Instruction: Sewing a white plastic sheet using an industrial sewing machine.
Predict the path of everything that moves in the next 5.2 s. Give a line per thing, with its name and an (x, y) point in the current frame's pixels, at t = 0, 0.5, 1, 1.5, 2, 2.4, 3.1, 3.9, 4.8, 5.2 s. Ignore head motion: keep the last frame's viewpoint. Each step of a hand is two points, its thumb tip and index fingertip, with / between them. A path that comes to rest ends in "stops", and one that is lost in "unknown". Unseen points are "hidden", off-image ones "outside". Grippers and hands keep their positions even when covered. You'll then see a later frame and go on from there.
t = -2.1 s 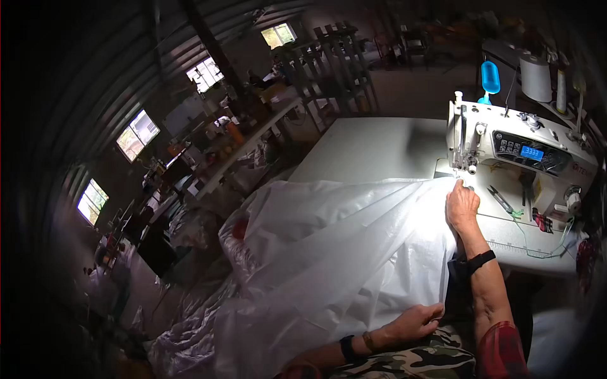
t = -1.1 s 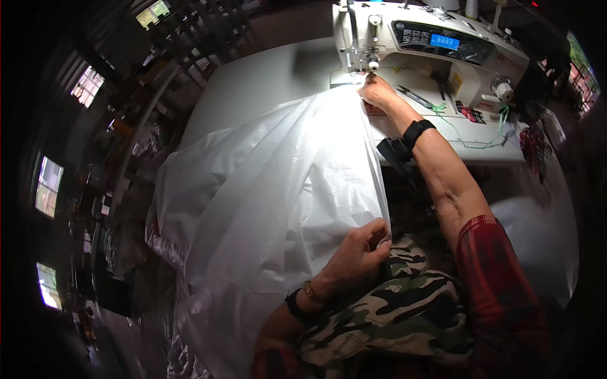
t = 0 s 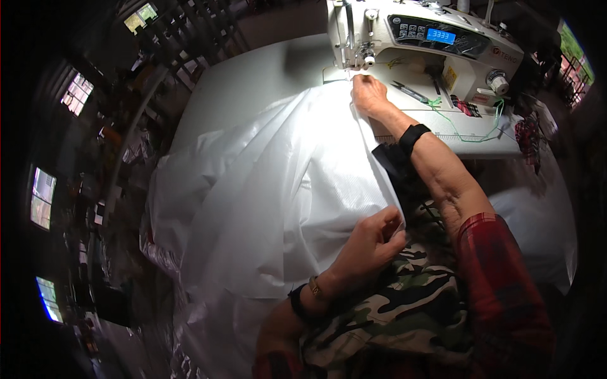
white plastic sheet: (270, 204) (268, 206) (271, 202) (270, 203) (269, 208) (276, 210) (267, 212) (263, 204) (274, 217) (263, 220)
right hand: (355, 90)/(358, 87) (357, 95)/(358, 90) (359, 98)/(360, 98) (358, 107)/(363, 107) (358, 104)/(364, 104) (361, 104)/(366, 103) (360, 106)/(362, 104) (358, 100)/(358, 101) (377, 246)/(378, 227) (383, 235)/(378, 236)

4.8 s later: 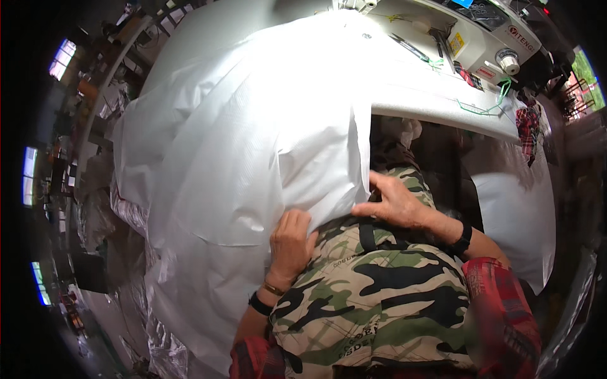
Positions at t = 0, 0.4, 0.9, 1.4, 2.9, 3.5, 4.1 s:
white plastic sheet: (242, 166) (231, 170) (220, 177) (220, 175) (263, 169) (263, 180) (254, 187)
left hand: (315, 232)/(309, 222) (297, 246)/(294, 232) (278, 264)/(270, 255) (284, 286)/(284, 280) (314, 208)/(309, 209) (309, 200)/(299, 194) (341, 231)/(336, 230)
right hand: (355, 208)/(357, 186) (361, 196)/(356, 197) (357, 198)/(355, 202) (355, 203)/(353, 206) (400, 194)/(413, 201) (356, 214)/(347, 197) (362, 252)/(372, 246)

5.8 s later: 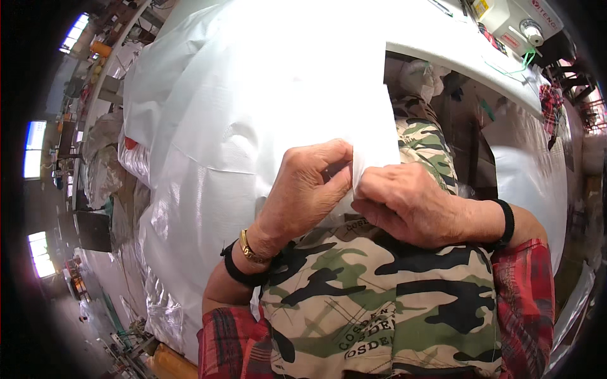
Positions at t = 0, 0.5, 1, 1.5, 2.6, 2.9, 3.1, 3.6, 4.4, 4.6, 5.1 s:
white plastic sheet: (251, 133) (250, 123) (242, 94) (248, 94) (242, 88) (245, 78) (243, 77) (242, 82) (241, 75) (239, 75) (239, 69)
left hand: (349, 166)/(353, 166) (336, 165)/(330, 171) (340, 162)/(338, 160) (366, 175)/(363, 172) (386, 175)/(382, 165) (385, 136)/(381, 128) (383, 116)/(377, 110) (394, 108)/(386, 107) (383, 52)/(376, 54) (387, 59)/(380, 60) (377, 35)/(371, 37)
right hand: (361, 208)/(369, 198) (375, 185)/(378, 181) (272, 145)/(273, 138) (367, 6)/(374, 22) (372, 31)/(375, 31) (367, 16)/(370, 17) (362, 6)/(368, 7) (378, 27)/(381, 31) (372, 7)/(374, 8) (382, 20)/(383, 21) (369, 7)/(374, 8)

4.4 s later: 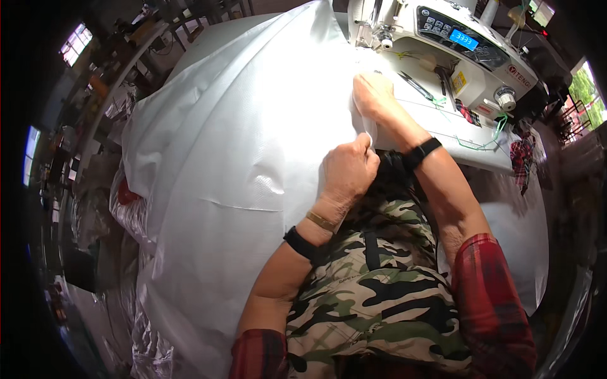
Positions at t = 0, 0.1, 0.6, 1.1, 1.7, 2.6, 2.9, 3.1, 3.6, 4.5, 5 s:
white plastic sheet: (242, 166) (240, 166) (240, 158) (240, 163) (229, 137) (244, 167) (241, 174) (234, 178) (252, 182) (248, 189) (237, 195)
left hand: (370, 150)/(364, 152) (374, 156)/(368, 157) (366, 132)/(360, 133) (335, 227)/(336, 201) (177, 187)/(164, 181) (211, 200)/(202, 192) (256, 221)/(239, 213) (293, 226)/(280, 214) (309, 248)/(295, 214) (308, 225)/(312, 221) (315, 225)/(313, 213)
right hand: (359, 94)/(361, 95) (369, 109)/(370, 110) (357, 94)/(361, 94) (373, 134)/(384, 122) (348, 180)/(334, 176) (414, 217)/(410, 225) (423, 188)/(427, 185) (355, 216)/(349, 209) (336, 254)/(325, 248) (345, 220)/(345, 186) (351, 231)/(357, 221)

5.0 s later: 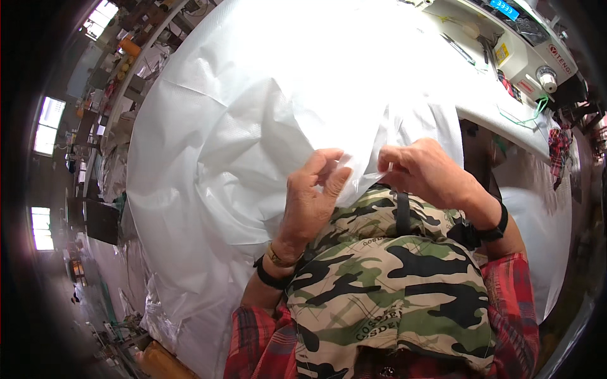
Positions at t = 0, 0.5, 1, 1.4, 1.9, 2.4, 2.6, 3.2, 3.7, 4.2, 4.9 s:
white plastic sheet: (266, 128) (285, 114) (284, 116) (281, 113) (277, 120) (277, 118) (273, 109) (251, 121) (262, 113) (275, 96) (273, 114)
left hand: (344, 166)/(344, 155) (356, 175)/(360, 177) (363, 156)/(360, 171) (373, 152)/(375, 161) (388, 162)/(388, 167) (377, 172)/(373, 177) (352, 166)/(355, 168) (333, 128)/(328, 136) (337, 135)/(331, 137) (384, 185)/(380, 188) (422, 183)/(415, 181)
right hand: (382, 179)/(388, 170) (363, 211)/(364, 203) (406, 176)/(410, 150) (444, 166)/(452, 173) (394, 202)/(401, 197) (392, 213)/(399, 207) (375, 184)/(379, 159) (332, 241)/(330, 238) (425, 107)/(418, 110) (336, 169)/(328, 158) (393, 46)/(402, 46)

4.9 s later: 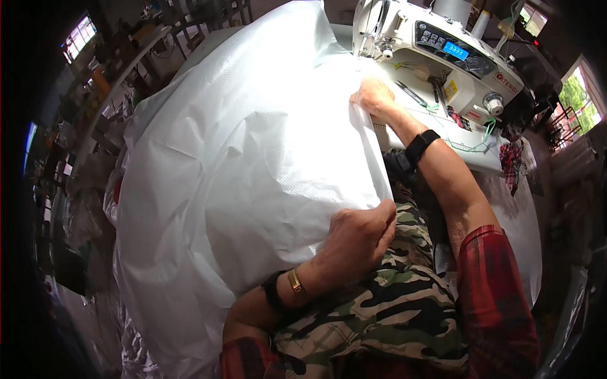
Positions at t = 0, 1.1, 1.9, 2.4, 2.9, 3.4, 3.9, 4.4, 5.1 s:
white plastic sheet: (247, 171) (244, 172) (243, 171) (241, 164) (243, 158) (245, 165) (253, 164) (261, 160) (254, 169)
left hand: (392, 222)/(386, 221) (379, 206)/(375, 201) (375, 188)/(371, 183) (375, 181)/(371, 176) (367, 154)/(362, 153) (339, 218)/(331, 204) (312, 239)/(311, 238) (346, 211)/(344, 206) (346, 190)/(344, 182)
right hand: (352, 97)/(360, 96) (362, 99)/(363, 97) (363, 95)/(363, 96) (364, 109)/(366, 112) (356, 98)/(360, 98) (365, 187)/(370, 177) (372, 210)/(371, 218) (339, 220)/(337, 228) (384, 212)/(400, 193)

